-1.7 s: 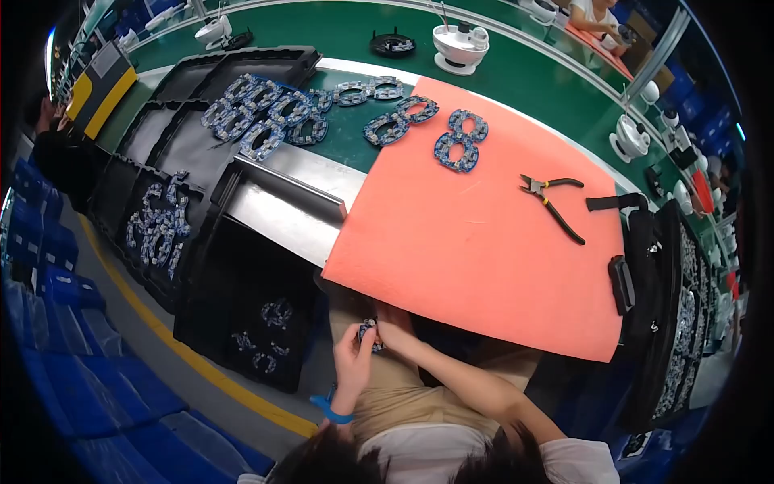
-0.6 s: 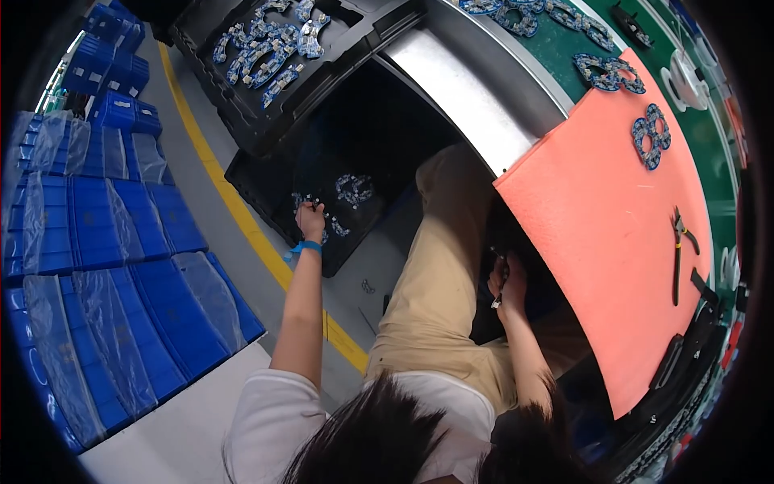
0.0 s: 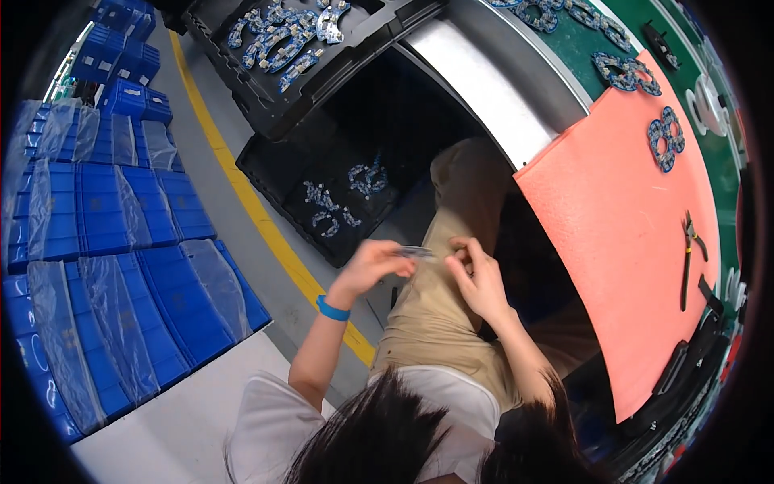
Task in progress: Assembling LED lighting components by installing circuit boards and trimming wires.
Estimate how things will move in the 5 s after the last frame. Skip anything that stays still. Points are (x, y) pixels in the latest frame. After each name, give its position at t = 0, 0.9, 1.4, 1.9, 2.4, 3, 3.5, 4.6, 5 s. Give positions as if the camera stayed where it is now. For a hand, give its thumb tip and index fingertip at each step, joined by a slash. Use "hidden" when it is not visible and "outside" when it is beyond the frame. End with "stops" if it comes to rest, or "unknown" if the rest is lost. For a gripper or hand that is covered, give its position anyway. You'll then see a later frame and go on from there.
black and yellow cutting pliers: (692, 246) (692, 246) (692, 246) (692, 246) (692, 246) (692, 246) (692, 246) (723, 245) (701, 251)
white round housing with wires: (709, 109) (709, 109) (709, 109) (709, 109) (709, 109) (738, 201) hidden (679, 288) (679, 290)
small curved blue circuit board: (423, 253) (477, 273) (443, 273) (337, 163) (312, 159) hidden hidden hidden hidden
left hand: (396, 258)/(402, 255) (317, 209)/(316, 206) (434, 281)/(437, 282) (336, 171)/(339, 168) (312, 151)/(315, 149) (435, 208)/(427, 196) (484, 238)/(482, 232) (651, 259)/(668, 252) (678, 217)/(681, 212)
right hand: (454, 257)/(456, 249) (477, 246)/(473, 244) (440, 254)/(443, 247) (471, 258)/(472, 254) (516, 355)/(513, 345) (731, 219)/(738, 212) (729, 264)/(741, 261) (709, 273)/(725, 252) (704, 280)/(730, 246)

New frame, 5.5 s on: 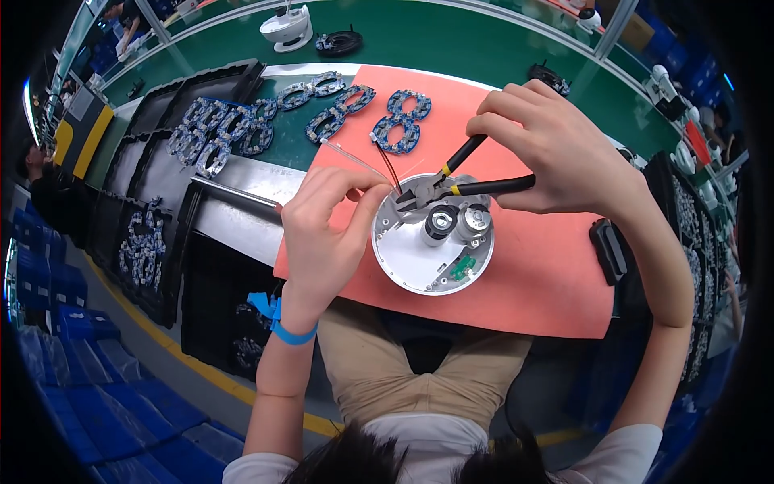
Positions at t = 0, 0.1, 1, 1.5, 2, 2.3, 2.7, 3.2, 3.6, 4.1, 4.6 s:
black and yellow cutting pliers: (451, 183) (449, 183) (509, 162) (513, 162) (566, 64) (546, 50) (345, 41) (400, 108) (487, 263) (526, 139) (500, 147)
white round housing with wires: (433, 236) (434, 237) (433, 235) (454, 204) (523, 57) (513, 50) (548, 64) stops
white round housing with wires: (287, 28) (287, 28) (287, 28) (287, 28) (287, 28) (287, 28) outside outside (484, 174) (509, 176) (505, 174)
left hand: (383, 192)/(379, 187) (383, 192)/(380, 189) (417, 319)/(418, 307) (426, 317)/(430, 305) (384, 287)/(399, 283) (374, 254)/(384, 247) (363, 251)/(378, 244) (353, 249)/(367, 246) (399, 218)/(407, 201) (445, 160)/(443, 151) (438, 153)/(434, 146)
right hand: (511, 182)/(487, 133) (506, 182)/(485, 135) (493, 220)/(501, 213) (498, 209)/(496, 204) (540, 62)/(535, 64) (512, 44)/(523, 59) (371, 38)/(365, 26) (428, 83)/(417, 69) (519, 247)/(509, 212) (571, 161)/(554, 117) (541, 154)/(541, 131)

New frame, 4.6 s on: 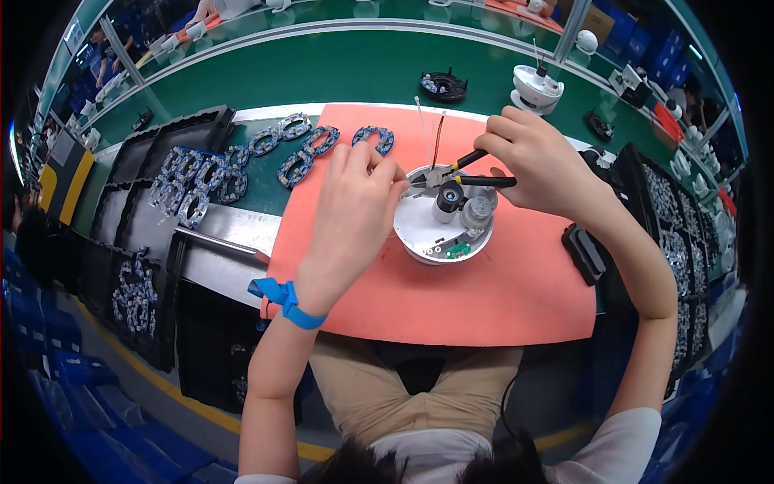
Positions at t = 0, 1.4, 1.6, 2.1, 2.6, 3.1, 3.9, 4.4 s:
black and yellow cutting pliers: (457, 174) (422, 90) (438, 149) (447, 184) (458, 178) (472, 170) (447, 198) (443, 198)
white round housing with wires: (443, 215) (421, 60) (441, 75) stops
blue figure-eight circuit board: (308, 155) (308, 155) (308, 155) (308, 155) (308, 155) (308, 155) (306, 149) (314, 117)
thin white cable tie tail: (422, 127) (379, 204) (379, 204) (426, 289) (473, 374) hidden hidden hidden
left hand: (399, 188)/(394, 182) (371, 246)/(365, 238) (380, 229)/(367, 210) (379, 231)/(371, 224) (457, 369)/(454, 370) (404, 334)/(395, 316) (326, 190)/(305, 164) (328, 141)/(326, 122)
right hand: (499, 173)/(497, 152) (444, 102)/(439, 79) (464, 158)/(458, 133) (467, 197)/(461, 172) (478, 191)/(466, 164) (486, 181)/(472, 156) (460, 213)/(455, 185) (467, 199)/(464, 175)

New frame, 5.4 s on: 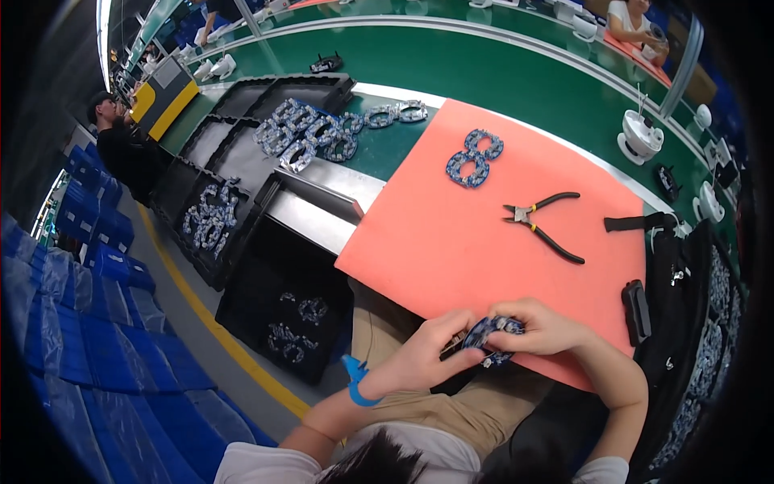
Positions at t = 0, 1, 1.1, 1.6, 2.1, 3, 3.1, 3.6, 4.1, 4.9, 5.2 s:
blue figure-eight circuit board: (490, 339) (284, 311) (290, 310) (300, 298) (300, 301) (308, 304) (305, 303) (385, 347) (435, 351) (401, 345) (387, 357)
left hand: (482, 351)/(475, 339) (272, 302)/(283, 299) (277, 296)/(287, 296) (299, 285)/(304, 289) (292, 287)/(297, 289) (314, 302)/(303, 297) (309, 300)/(303, 296) (382, 339)/(383, 326) (309, 303)/(299, 296) (364, 325)/(380, 329) (371, 325)/(378, 348)
right hand: (492, 340)/(486, 336) (510, 296)/(506, 300) (508, 292)/(506, 299) (507, 297)/(507, 303) (508, 299)/(508, 306) unknown

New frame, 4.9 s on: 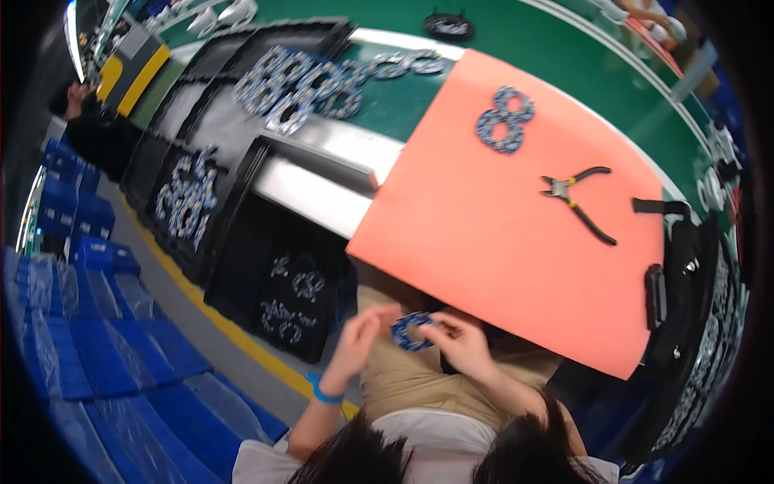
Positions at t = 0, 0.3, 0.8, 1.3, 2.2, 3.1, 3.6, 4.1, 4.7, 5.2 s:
blue figure-eight circuit board: (414, 332) (403, 350) (419, 354) (415, 334) (294, 276) hidden hidden hidden hidden hidden
left hand: (371, 312)/(388, 314) (382, 315)/(391, 339) (394, 317)/(408, 346) (399, 336)/(402, 339) (290, 270)/(295, 274) (273, 283)/(272, 279) (276, 288)/(273, 281) (281, 289)/(278, 281) (277, 289)/(277, 286) (289, 278)/(289, 268)
right hand: (421, 332)/(422, 324) (411, 351)/(414, 351) (434, 342)/(430, 353) (424, 328)/(416, 331) (476, 316)/(466, 328) (475, 321)/(465, 333) (473, 320)/(464, 333) stops

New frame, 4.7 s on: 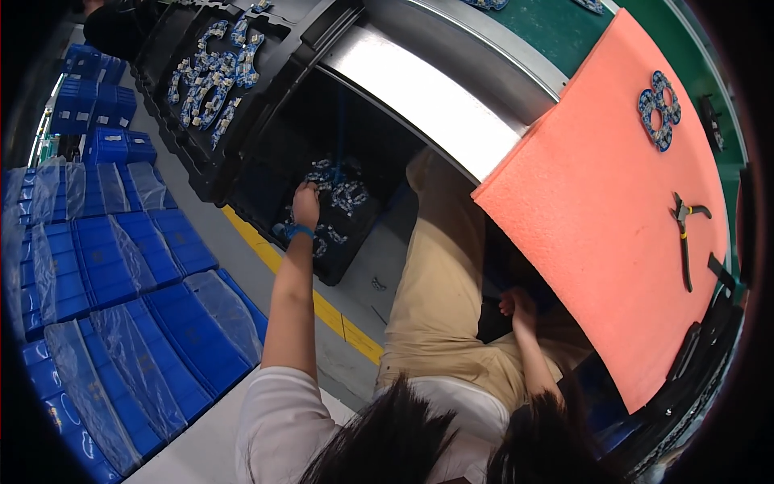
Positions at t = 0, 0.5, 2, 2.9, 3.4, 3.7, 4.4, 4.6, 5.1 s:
blue figure-eight circuit board: (659, 110) (659, 110) (659, 110) (659, 110) (659, 110) (663, 110) (624, 365) (599, 370) (567, 399)
left hand: (314, 192)/(315, 188) (331, 181)/(334, 170) (331, 150)/(335, 146) (404, 217)/(407, 203) (606, 259)/(631, 232) (662, 165)/(671, 111) (602, 364)/(658, 358) (581, 372)/(625, 366) (569, 416)/(610, 395)
right hand: (516, 288)/(504, 296) (514, 290)/(503, 296) (518, 288)/(503, 295) (626, 369)/(636, 356) (638, 327)/(656, 309) (639, 330)/(655, 313) (663, 350)/(647, 328) (633, 349)/(619, 348) (629, 369)/(629, 359)

